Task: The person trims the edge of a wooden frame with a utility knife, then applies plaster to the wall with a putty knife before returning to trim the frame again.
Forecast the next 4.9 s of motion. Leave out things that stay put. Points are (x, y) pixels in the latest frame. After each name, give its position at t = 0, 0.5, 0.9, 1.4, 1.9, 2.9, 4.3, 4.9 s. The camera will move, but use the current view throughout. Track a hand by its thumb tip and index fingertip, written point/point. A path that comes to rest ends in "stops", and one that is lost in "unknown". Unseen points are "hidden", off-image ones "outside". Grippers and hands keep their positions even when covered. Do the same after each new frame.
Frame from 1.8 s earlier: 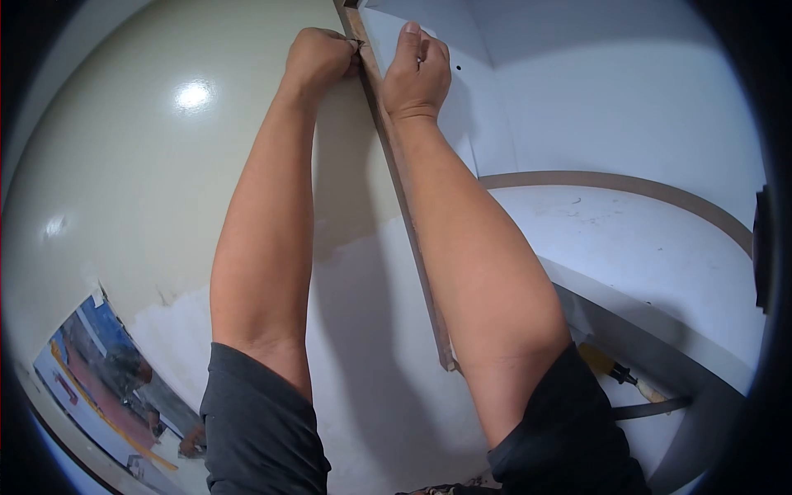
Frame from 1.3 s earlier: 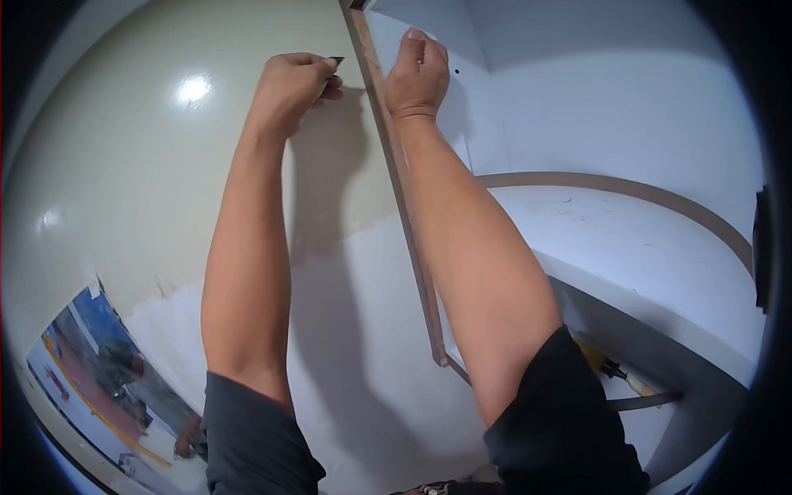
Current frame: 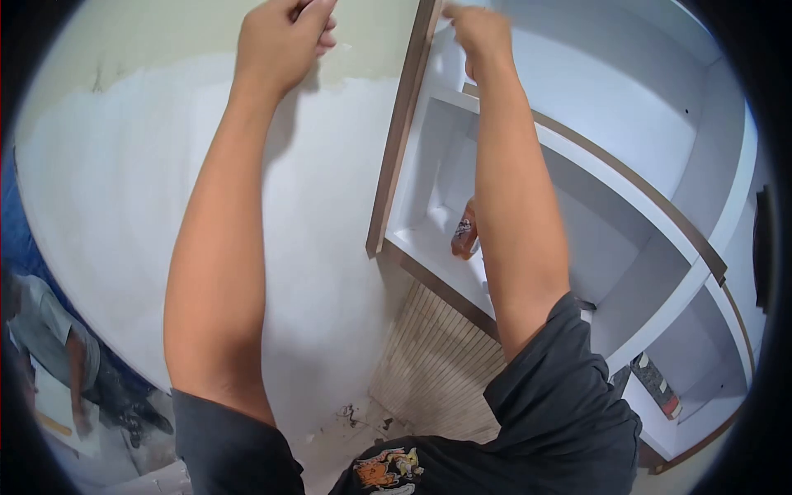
small dark utility knife blade: (301, 9) (326, 421) (313, 425) (433, 23) outside outside outside outside
left hand: (331, 6)/(331, 22) (323, 422)/(326, 428) (312, 428)/(314, 433) (431, 25)/(416, 36) outside outside outside outside
right hand: (442, 12)/(442, 17) (431, 17)/(436, 3) (432, 21)/(434, 8) (412, 330)/(415, 324) (459, 302)/(463, 296) (456, 306)/(464, 298) stops

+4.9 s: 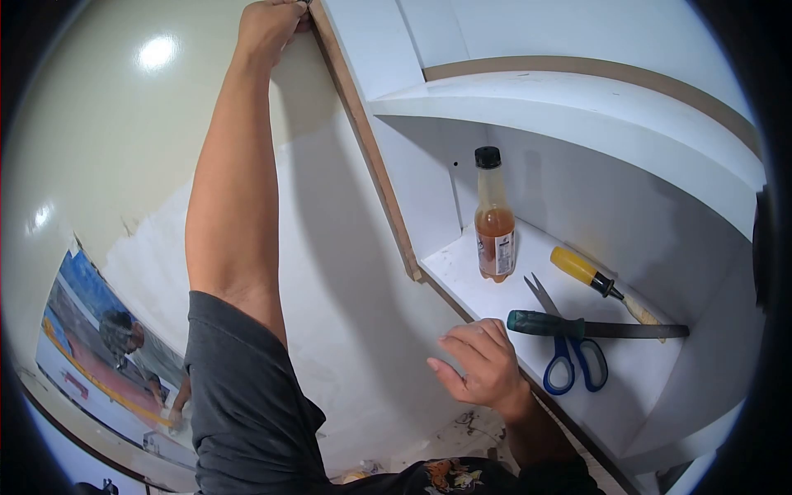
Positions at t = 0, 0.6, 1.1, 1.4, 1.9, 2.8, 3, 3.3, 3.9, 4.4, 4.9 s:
small dark utility knife blade: (304, 4) hidden hidden hidden hidden hidden hidden hidden hidden hidden (336, 70)
left hand: (302, 5)/(303, 13) (305, 10)/(306, 17) (309, 16)/(309, 24) (310, 22)/(310, 29) (312, 30)/(312, 34) (316, 41)/(319, 50) (316, 43)/(320, 52) (317, 46)/(321, 56) (320, 50)/(323, 60) (322, 57)/(328, 67) (331, 75)/(331, 82)

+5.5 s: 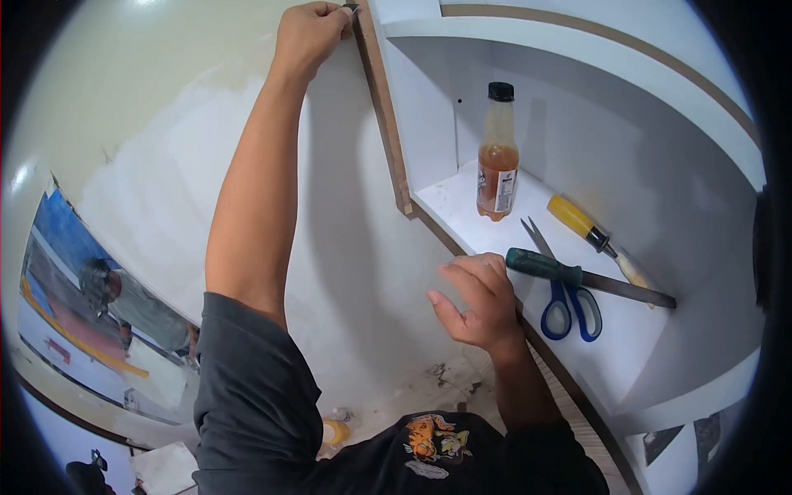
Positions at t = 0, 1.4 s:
small dark utility knife blade: (350, 9) (369, 337)
left hand: (345, 12)/(342, 21) (366, 340)/(373, 343)
right hand: (438, 295)/(445, 271) (366, 76)/(366, 40)

